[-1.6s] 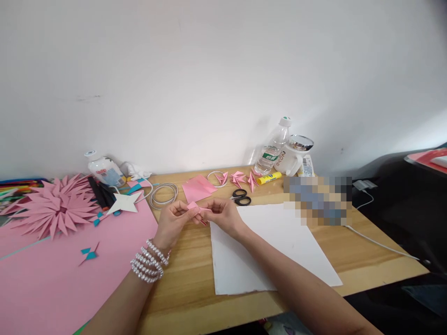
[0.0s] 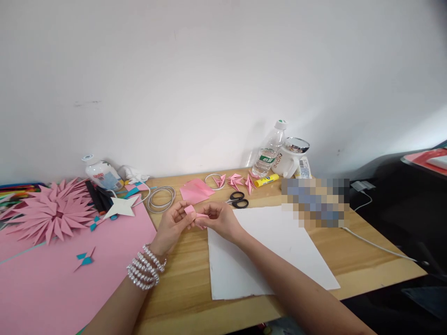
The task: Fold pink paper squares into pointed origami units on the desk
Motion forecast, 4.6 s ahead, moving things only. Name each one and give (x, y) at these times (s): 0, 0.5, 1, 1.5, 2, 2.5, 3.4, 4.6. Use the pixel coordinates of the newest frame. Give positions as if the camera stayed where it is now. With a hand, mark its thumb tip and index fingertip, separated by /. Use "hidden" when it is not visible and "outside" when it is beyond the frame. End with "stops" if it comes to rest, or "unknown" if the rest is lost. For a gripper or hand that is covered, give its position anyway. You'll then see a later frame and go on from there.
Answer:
left hand: (198, 215)/(194, 206) (195, 211)/(195, 215) (199, 215)/(200, 220) (198, 216)/(197, 220) (198, 216)/(196, 219) (198, 217)/(196, 219) (196, 215)/(192, 214) (200, 217)/(195, 213)

